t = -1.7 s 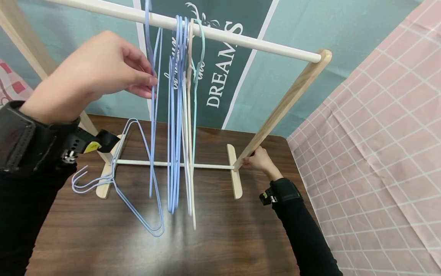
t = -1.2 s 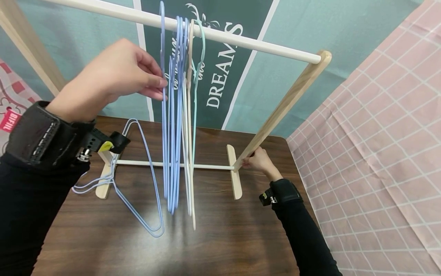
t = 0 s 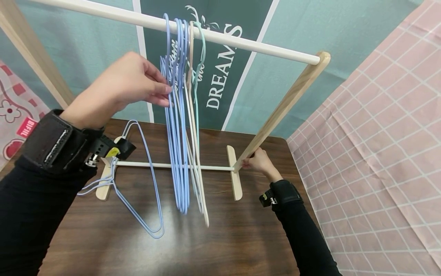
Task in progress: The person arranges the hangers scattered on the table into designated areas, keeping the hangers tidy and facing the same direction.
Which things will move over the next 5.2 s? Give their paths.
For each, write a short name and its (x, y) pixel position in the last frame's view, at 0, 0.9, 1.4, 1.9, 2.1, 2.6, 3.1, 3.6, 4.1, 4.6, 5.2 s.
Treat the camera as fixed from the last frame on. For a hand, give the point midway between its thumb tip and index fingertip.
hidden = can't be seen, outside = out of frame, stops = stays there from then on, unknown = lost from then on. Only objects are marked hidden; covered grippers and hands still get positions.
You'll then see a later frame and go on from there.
left hand: (173, 89) (172, 91) (172, 90) (168, 91) (164, 91) (159, 98) (158, 110) (147, 120) (133, 136) (122, 157) (118, 181)

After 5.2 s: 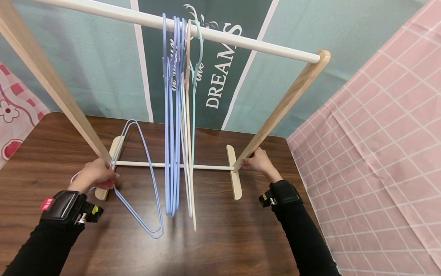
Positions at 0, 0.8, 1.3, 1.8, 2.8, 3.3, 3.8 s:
left hand: (116, 181) (115, 190) (112, 189) (109, 191) (114, 176) (124, 169) (129, 168)

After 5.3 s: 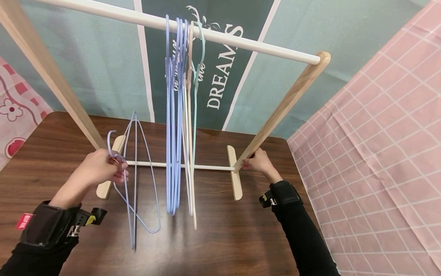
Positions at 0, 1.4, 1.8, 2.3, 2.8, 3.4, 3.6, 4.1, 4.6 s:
blue clothes hanger: (130, 172) (124, 133) (132, 117) (137, 108) (146, 100) (158, 97) (157, 98) (163, 106) (165, 110)
left hand: (127, 167) (122, 126) (129, 111) (139, 95) (151, 87) (160, 82) (161, 82) (166, 84) (167, 88)

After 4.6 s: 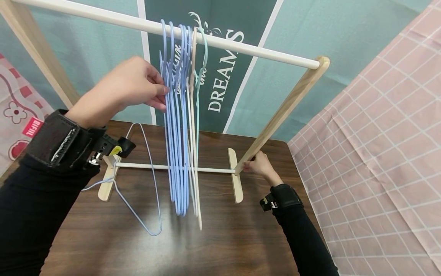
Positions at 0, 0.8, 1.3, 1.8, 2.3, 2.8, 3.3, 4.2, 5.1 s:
blue clothes hanger: (167, 113) (168, 116) (168, 120) (164, 124) stops
left hand: (170, 92) (171, 92) (171, 92) (168, 94) (169, 96) (168, 94) (155, 96) (128, 130) (122, 173)

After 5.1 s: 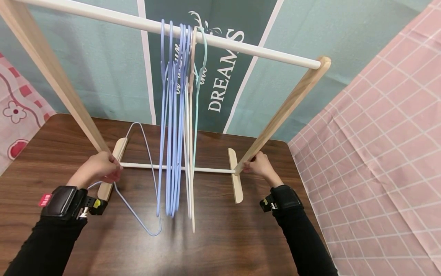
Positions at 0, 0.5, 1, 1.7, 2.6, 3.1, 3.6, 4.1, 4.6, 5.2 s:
left hand: (121, 172) (113, 182) (115, 189) (115, 191) (114, 190) (115, 184) (120, 177) (120, 173) (120, 176) (125, 179)

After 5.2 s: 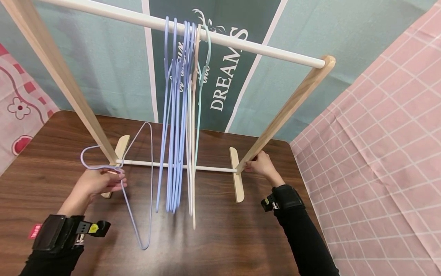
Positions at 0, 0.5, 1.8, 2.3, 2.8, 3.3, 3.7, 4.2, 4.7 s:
blue clothes hanger: (136, 179) (135, 181) (126, 155) (128, 139) (134, 124) (141, 111) (145, 109) (153, 107) (156, 112)
left hand: (127, 177) (129, 177) (124, 146) (128, 129) (135, 115) (144, 99) (147, 95) (159, 85) (161, 88)

